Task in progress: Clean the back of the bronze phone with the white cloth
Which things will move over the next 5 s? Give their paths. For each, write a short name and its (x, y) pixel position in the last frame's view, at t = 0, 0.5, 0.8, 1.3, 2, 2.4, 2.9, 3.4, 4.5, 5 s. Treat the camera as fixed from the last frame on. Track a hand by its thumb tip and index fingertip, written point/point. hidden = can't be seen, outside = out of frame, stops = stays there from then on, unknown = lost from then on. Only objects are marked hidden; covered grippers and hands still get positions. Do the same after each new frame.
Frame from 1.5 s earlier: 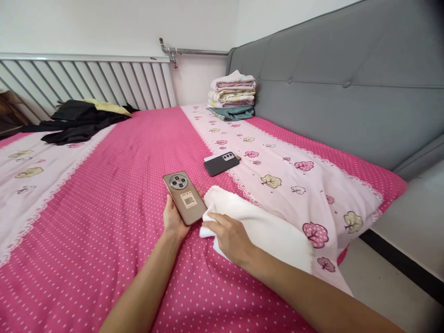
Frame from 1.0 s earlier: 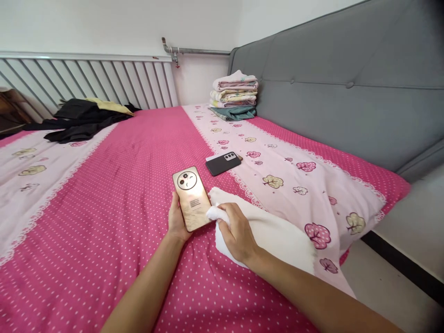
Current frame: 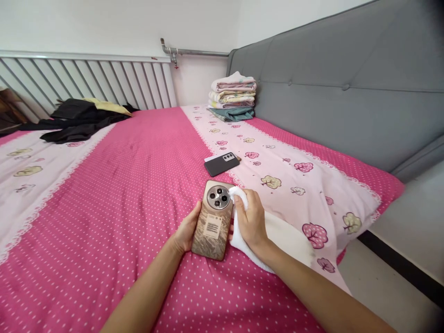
bronze phone: (214, 220) (213, 219) (215, 209) (216, 212) (213, 211) (218, 211) (216, 211) (219, 201) (211, 203) (202, 207)
white cloth: (272, 233) (274, 232) (274, 233) (274, 233) (271, 234) (275, 234) (274, 234) (268, 235) (262, 236) (274, 236)
left hand: (202, 202)/(228, 215) (201, 203)/(228, 220) (200, 213)/(213, 209) (202, 212)/(214, 206) (211, 213)/(220, 206) (210, 214)/(223, 203) (206, 211)/(221, 203) (203, 207)/(219, 204) (203, 205)/(213, 212) (185, 196)/(214, 200)
right hand: (239, 196)/(236, 194) (243, 194)/(240, 188) (241, 196)/(235, 187) (234, 204)/(229, 189) (222, 211)/(216, 197) (237, 198)/(234, 183) (238, 201)/(236, 188) (218, 216)/(212, 210) (208, 233)/(205, 231) (235, 202)/(226, 194)

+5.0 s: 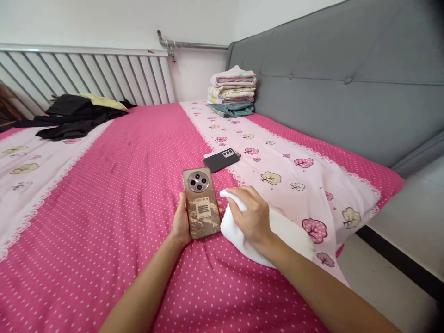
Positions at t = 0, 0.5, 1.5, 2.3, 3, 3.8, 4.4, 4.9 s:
bronze phone: (201, 203) (209, 210) (209, 212) (215, 220) stops
left hand: (184, 192)/(214, 196) (194, 194)/(221, 202) (196, 196)/(220, 203) (207, 203)/(227, 211) (202, 198)/(226, 207) (205, 202)/(228, 207) (208, 203)/(226, 208) (204, 200)/(227, 206)
right hand: (234, 198)/(226, 190) (223, 209)/(217, 204) (219, 210)/(215, 206) (231, 193)/(228, 189) (231, 205)/(227, 204) (237, 192)/(234, 191) (221, 205)/(216, 203) (234, 199)/(231, 197)

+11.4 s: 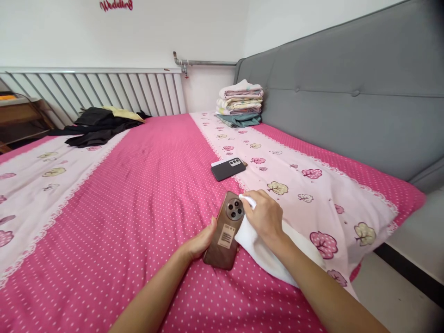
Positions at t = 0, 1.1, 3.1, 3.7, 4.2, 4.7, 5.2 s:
bronze phone: (225, 231) (221, 230) (227, 230) (224, 232) (220, 216) (211, 211) (202, 208)
white cloth: (282, 244) (278, 242) (281, 241) (279, 241) (274, 242) stops
left hand: (216, 215)/(237, 219) (215, 218)/(235, 222) (221, 237)/(243, 231) (228, 235)/(239, 229) (204, 209)/(227, 220) (192, 202)/(222, 205) (186, 199)/(215, 202)
right hand: (246, 199)/(244, 197) (225, 209)/(222, 207) (237, 195)/(234, 191) (227, 203)/(222, 201) (213, 226)/(209, 224) (206, 244)/(204, 244) (217, 233)/(214, 232)

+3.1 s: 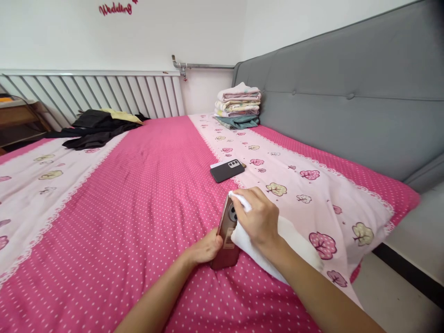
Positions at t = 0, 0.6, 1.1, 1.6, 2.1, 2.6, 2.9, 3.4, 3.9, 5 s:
bronze phone: (227, 231) (224, 233) (220, 217) (211, 213) (202, 209) (213, 217) (217, 222) (213, 216) (219, 226) (227, 234)
white cloth: (281, 242) (279, 242) (274, 243) (272, 246) (274, 245) (277, 247) (279, 247) (275, 247) (276, 246) (281, 246)
left hand: (222, 239)/(243, 233) (228, 237)/(239, 230) (204, 211)/(227, 222) (192, 204)/(222, 207) (186, 201)/(215, 204) (201, 205)/(222, 210) (205, 208)/(227, 214) (196, 204)/(226, 212) (210, 211)/(231, 214) (221, 222)/(239, 223)
right hand: (237, 196)/(234, 192) (227, 205)/(222, 203) (213, 227)/(209, 226) (206, 246)/(204, 246) (217, 235)/(214, 234) (227, 219)/(224, 217) (229, 215)/(227, 214) (211, 247)/(210, 246) (223, 217)/(220, 215) (235, 199)/(234, 199)

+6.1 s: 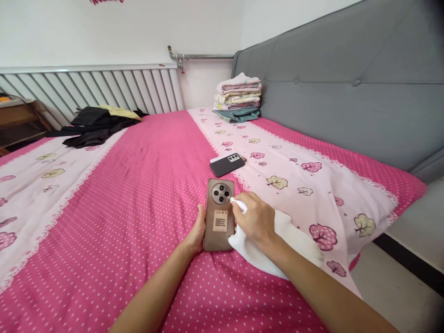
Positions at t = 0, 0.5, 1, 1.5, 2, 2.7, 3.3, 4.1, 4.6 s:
bronze phone: (220, 216) (219, 219) (224, 220) (221, 221) (225, 224) (222, 218) (223, 224) (211, 211) (210, 210)
left hand: (202, 204)/(231, 210) (210, 207)/(230, 209) (211, 207)/(232, 208) (211, 208)/(229, 210) (214, 214)/(233, 212) (205, 204)/(231, 212) (214, 210)/(233, 213) (206, 199)/(218, 203) (204, 199)/(215, 203)
right hand: (238, 202)/(236, 203) (223, 210)/(220, 207) (240, 197)/(236, 194) (227, 208)/(223, 205) (237, 197)/(233, 194) (239, 199)/(237, 198) (230, 204)/(225, 202) (229, 210)/(228, 209) (228, 211)/(227, 210)

